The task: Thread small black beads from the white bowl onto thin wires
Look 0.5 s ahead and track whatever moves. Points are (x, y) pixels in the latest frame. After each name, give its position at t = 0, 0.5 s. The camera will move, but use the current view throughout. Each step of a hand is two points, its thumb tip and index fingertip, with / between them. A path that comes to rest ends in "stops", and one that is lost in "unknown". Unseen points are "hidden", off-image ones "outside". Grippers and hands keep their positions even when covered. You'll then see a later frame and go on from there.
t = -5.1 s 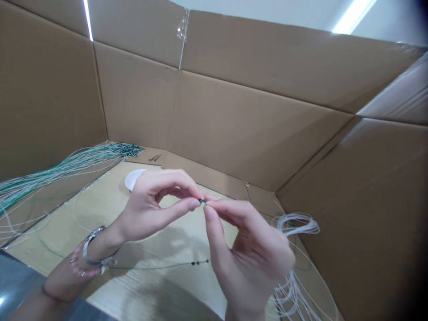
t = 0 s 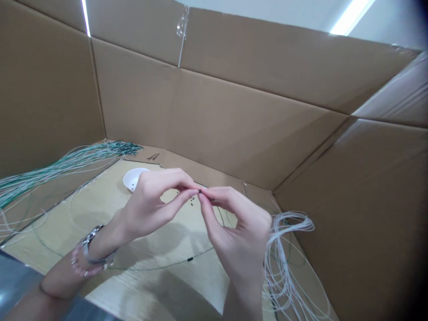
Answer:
thin green wire with beads: (171, 265) (169, 246)
small black bead: (199, 192) (193, 208)
left hand: (196, 191)/(199, 195) (156, 153)/(160, 156)
right hand: (203, 196)/(198, 194) (201, 219)/(196, 218)

